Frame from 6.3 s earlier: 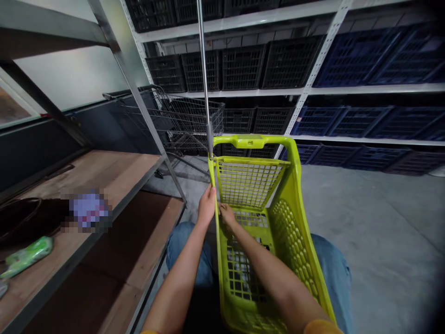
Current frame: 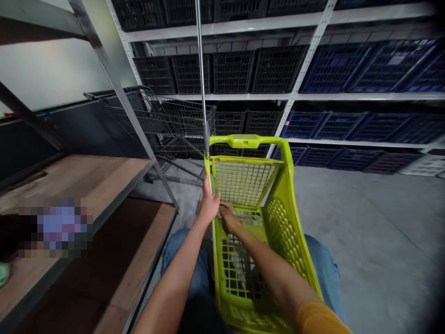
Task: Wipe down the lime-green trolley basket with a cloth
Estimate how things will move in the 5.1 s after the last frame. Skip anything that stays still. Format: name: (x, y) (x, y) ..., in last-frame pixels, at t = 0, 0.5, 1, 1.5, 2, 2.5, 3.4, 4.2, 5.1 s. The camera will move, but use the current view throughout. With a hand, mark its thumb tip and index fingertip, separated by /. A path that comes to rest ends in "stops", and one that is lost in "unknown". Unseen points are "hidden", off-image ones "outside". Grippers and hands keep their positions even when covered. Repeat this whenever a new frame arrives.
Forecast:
small beige cloth: hidden (233, 206) (225, 205) (231, 206) (224, 207) (241, 208) (234, 207) (242, 208) (238, 208)

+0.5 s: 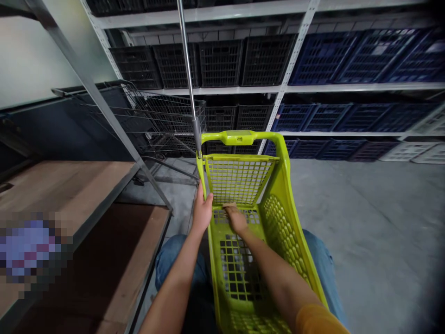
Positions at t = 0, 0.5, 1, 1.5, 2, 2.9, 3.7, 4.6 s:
small beige cloth: (229, 206) (220, 205) (227, 206) (220, 207) (237, 207) (230, 207) (238, 207) (234, 208)
right hand: (232, 216)/(225, 209) (222, 215)/(217, 208) (225, 215)/(221, 209) (220, 215)/(216, 210) (240, 213)/(238, 211) (230, 214)/(227, 210) (238, 214)/(236, 209) (234, 217)/(230, 210)

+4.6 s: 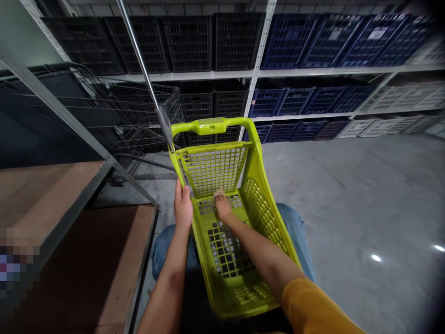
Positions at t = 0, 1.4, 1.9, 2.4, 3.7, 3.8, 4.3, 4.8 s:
lime-green shopping trolley: (227, 206) (227, 204) (217, 199) (215, 198) (218, 200) stops
small beige cloth: (218, 194) (213, 198) (213, 203) (213, 202) (192, 200) (194, 199) (206, 201) (194, 205)
left hand: (187, 184)/(182, 174) (185, 183)/(182, 175) (177, 181)/(173, 174) stops
right hand: (219, 203)/(215, 197) (213, 205)/(209, 203) (215, 211)/(213, 205) (216, 209)/(213, 206) (195, 209)/(189, 206) (200, 206)/(195, 203) (210, 208)/(207, 201) (197, 210)/(194, 208)

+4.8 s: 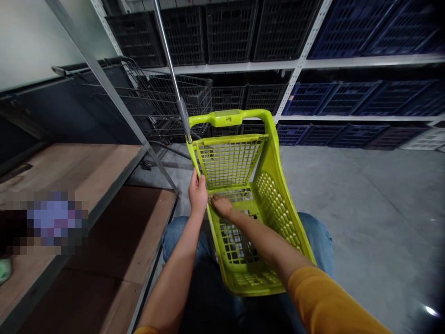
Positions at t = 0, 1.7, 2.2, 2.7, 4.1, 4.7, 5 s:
lime-green shopping trolley: (241, 198) (237, 189) (234, 186) (235, 187) (237, 193) (234, 199) (225, 196)
small beige cloth: (213, 199) hidden (224, 201) (226, 249) (241, 249) (250, 229) (251, 222)
left hand: (202, 174)/(198, 166) (202, 166)/(197, 157) (202, 171)/(194, 157) (203, 174)/(196, 158) (203, 176)/(193, 162) (218, 196)/(217, 197) (228, 205)/(224, 206)

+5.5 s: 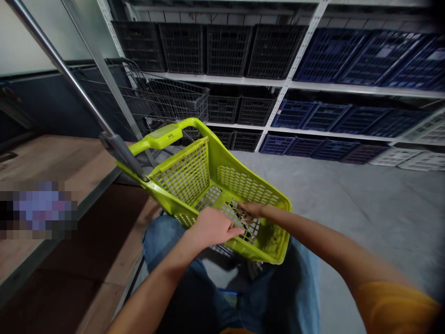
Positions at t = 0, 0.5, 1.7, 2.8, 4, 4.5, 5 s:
small beige cloth: (242, 212) (200, 151) (231, 194) hidden hidden (242, 195) (231, 182)
left hand: (243, 231)/(225, 230) (235, 223)/(215, 221) (223, 221)/(200, 222) (221, 175)/(233, 163) (216, 176)/(223, 162) (212, 176)/(215, 163) (212, 181)/(215, 168)
right hand: (246, 219)/(240, 213) (209, 154)/(202, 148) (235, 197)/(233, 199) unknown

